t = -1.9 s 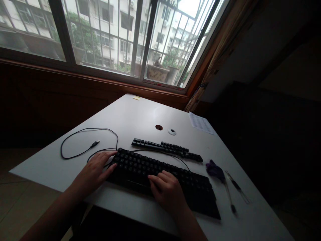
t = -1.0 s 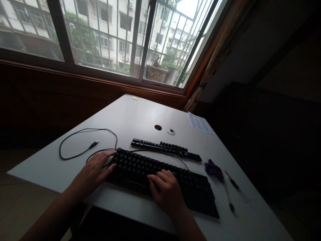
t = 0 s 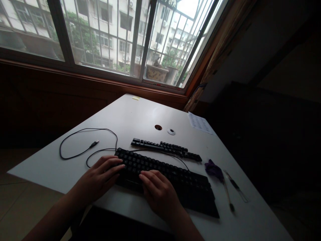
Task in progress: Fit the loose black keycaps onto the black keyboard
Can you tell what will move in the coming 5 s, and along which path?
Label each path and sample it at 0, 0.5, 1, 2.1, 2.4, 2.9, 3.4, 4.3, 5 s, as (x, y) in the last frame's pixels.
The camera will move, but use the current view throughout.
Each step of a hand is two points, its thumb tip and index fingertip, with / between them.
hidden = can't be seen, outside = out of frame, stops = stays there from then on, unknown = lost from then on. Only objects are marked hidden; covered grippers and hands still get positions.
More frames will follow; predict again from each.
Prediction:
black keycap: (161, 143) (161, 143) (161, 143) (161, 143) (161, 141) (159, 140) (153, 170) (151, 177) (151, 177)
left hand: (115, 173)/(125, 167) (116, 180)/(130, 175) (116, 180)/(130, 175) (116, 182)/(130, 175) stops
right hand: (146, 185)/(138, 177) (142, 186)/(135, 178) (145, 184)/(138, 177) (165, 141)/(160, 140) (163, 139)/(160, 137) (159, 141)/(158, 138) (158, 173)/(155, 168) (156, 179)/(152, 177) (156, 179)/(151, 179)

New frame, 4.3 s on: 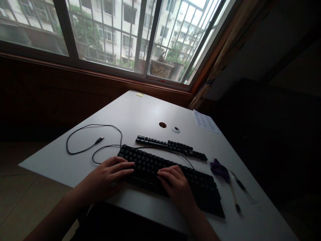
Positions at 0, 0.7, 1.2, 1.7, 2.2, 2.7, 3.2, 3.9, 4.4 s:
left hand: (123, 179)/(135, 171) (123, 179)/(135, 172) (123, 179)/(135, 172) (122, 178)/(135, 172) (123, 171)/(131, 157) (121, 173)/(130, 158) (123, 173)/(131, 158) (122, 165)/(128, 155) (122, 164)/(128, 154)
right hand: (161, 176)/(158, 175) (161, 177)/(156, 176) (159, 177)/(159, 182) (161, 178)/(157, 175) stops

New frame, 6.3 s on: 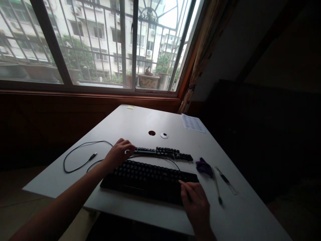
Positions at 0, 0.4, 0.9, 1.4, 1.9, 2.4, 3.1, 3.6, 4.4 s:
black keycap: (155, 150) (155, 150) (155, 149) (155, 148) (154, 147) (148, 176) (150, 180) stops
left hand: (133, 150)/(135, 150) (155, 146)/(155, 143) unknown
right hand: (183, 188)/(179, 183) (191, 187)/(187, 184) (192, 187)/(188, 184) (193, 187)/(188, 184) (192, 187)/(188, 184) (190, 187)/(186, 184) (181, 189)/(177, 184) (154, 186)/(149, 181) (156, 188)/(148, 181)

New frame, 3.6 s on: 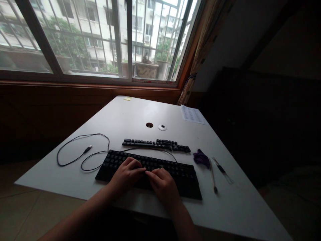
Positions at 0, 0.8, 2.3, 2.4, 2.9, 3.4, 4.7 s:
left hand: (142, 173)/(147, 169) (122, 165)/(126, 160) (107, 159)/(109, 152) (106, 159)/(108, 152) (104, 160)/(106, 150) (108, 164)/(110, 153) (98, 172)/(102, 160)

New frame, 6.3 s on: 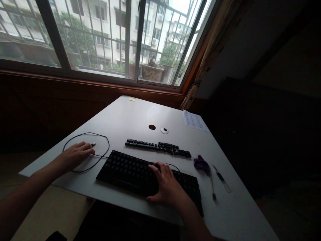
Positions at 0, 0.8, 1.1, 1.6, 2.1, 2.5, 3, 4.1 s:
black keycap: (160, 143) (160, 143) (160, 143) (160, 142) (159, 142) (159, 141) (155, 159) (151, 178)
left hand: (88, 153)/(93, 155) (113, 171)/(120, 155) (113, 170)/(120, 155) stops
right hand: (151, 199)/(149, 167) (166, 144)/(163, 145) (162, 141)/(161, 141) (160, 140)/(160, 136) (161, 140)/(161, 140) (160, 140)/(160, 141) (158, 160)/(157, 158) (155, 180)/(152, 178)

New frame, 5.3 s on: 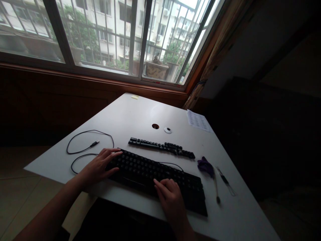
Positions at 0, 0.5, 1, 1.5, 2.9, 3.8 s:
right hand: (158, 187)/(153, 180) (160, 186)/(155, 179) (160, 187)/(155, 179) (159, 186)/(154, 179) (219, 196)/(211, 188) (205, 192)/(201, 185)

